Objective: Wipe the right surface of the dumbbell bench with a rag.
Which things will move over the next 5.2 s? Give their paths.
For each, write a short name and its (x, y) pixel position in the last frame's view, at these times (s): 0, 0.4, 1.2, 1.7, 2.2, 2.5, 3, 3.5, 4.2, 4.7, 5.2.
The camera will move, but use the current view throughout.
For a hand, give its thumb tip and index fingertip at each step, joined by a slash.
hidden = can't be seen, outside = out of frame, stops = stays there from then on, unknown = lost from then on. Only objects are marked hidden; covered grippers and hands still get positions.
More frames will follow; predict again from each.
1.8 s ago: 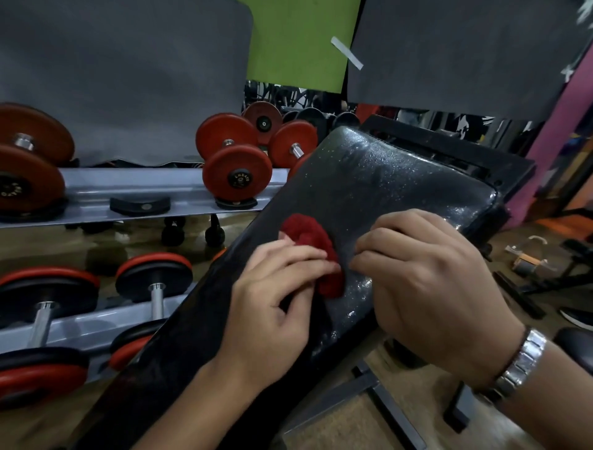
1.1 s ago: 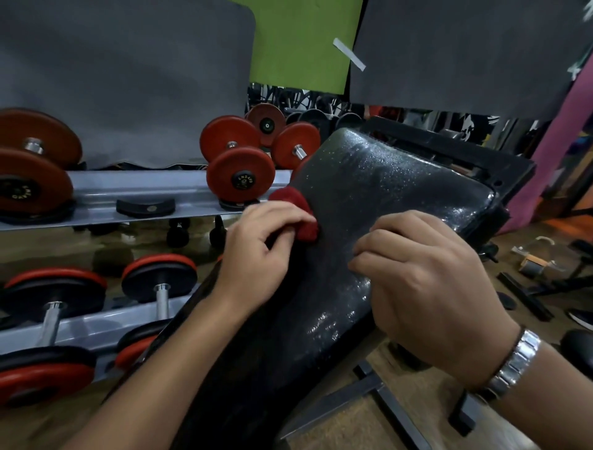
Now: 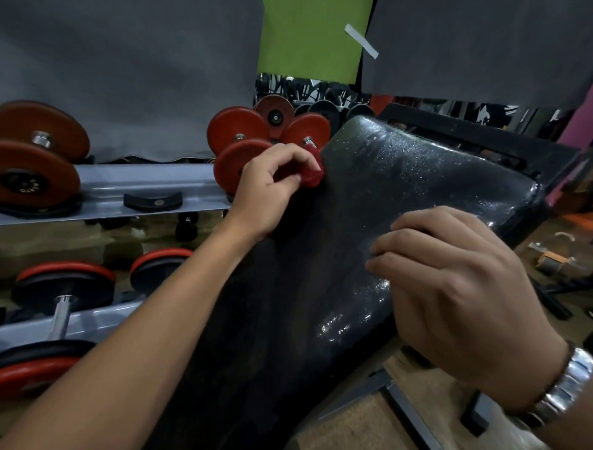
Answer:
red rag: (308, 169) (321, 172) (330, 169) (330, 144) (343, 164) (343, 217) (354, 206) (358, 276) (413, 233) (453, 224) (422, 250)
left hand: (295, 183)/(312, 172) (301, 192)/(322, 183) (306, 196)/(333, 189) (310, 164)/(336, 153) (316, 194)/(342, 187) (319, 249)/(349, 240) (347, 235)/(373, 220) (349, 316)/(380, 306) (420, 277)/(452, 261) (451, 270)/(481, 236) (332, 236)/(340, 204)
right hand: (406, 261)/(387, 275) (409, 258)/(388, 275) (385, 239)/(382, 253) (382, 250)/(384, 263) (391, 248)/(380, 261) (480, 222)/(429, 221) (482, 249)/(440, 246) (495, 251)/(456, 254) (538, 241)/(468, 236) outside/(511, 208) (403, 259)/(421, 207)

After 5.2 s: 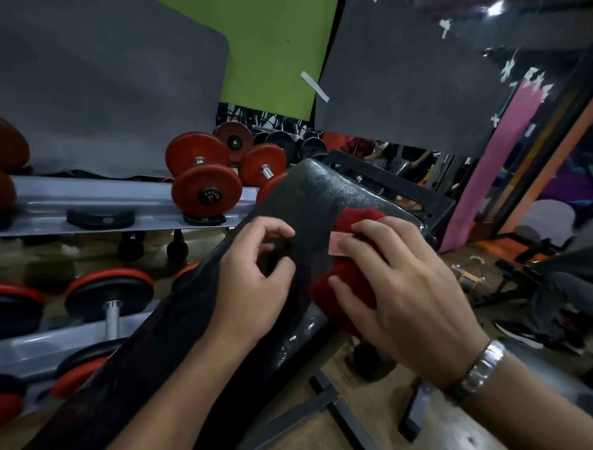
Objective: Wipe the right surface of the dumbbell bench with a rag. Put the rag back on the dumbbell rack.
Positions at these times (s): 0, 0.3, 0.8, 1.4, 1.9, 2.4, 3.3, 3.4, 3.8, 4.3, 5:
red rag: (350, 271) (356, 259) (353, 248) (321, 230) (325, 215) (313, 187) (300, 190) (300, 196) (265, 249) (52, 322) outside
left hand: (285, 259)/(292, 234) (286, 260)/(290, 236) (286, 263)/(290, 238) (286, 260)/(289, 237) (285, 242)/(288, 223) (288, 242)/(294, 221) (286, 241)/(296, 222) (282, 238)/(295, 222) (206, 270)/(217, 249) (15, 327)/(2, 322) outside
right hand: (337, 277)/(350, 238) (339, 251)/(352, 225) (336, 226)/(336, 227) (299, 206)/(305, 211) (306, 193)/(310, 197) (296, 167)/(299, 168) (278, 172)/(281, 173) (275, 180)/(277, 180) (236, 224)/(237, 225) (40, 275)/(4, 265) outside

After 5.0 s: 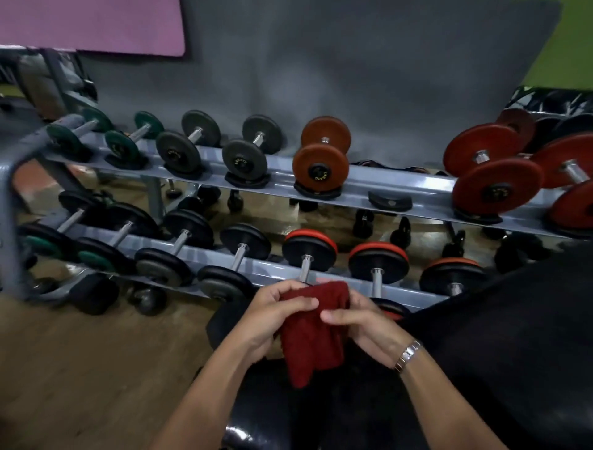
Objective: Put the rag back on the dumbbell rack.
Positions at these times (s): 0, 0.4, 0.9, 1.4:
red rag: (312, 330) (270, 331) (232, 317) (233, 316)
left hand: (319, 305)/(316, 294) (259, 318)/(263, 309) (218, 318)/(216, 301) (219, 319)/(225, 300)
right hand: (320, 319)/(313, 287) (279, 310)/(273, 305) (243, 317)/(250, 294) (243, 315)/(244, 301)

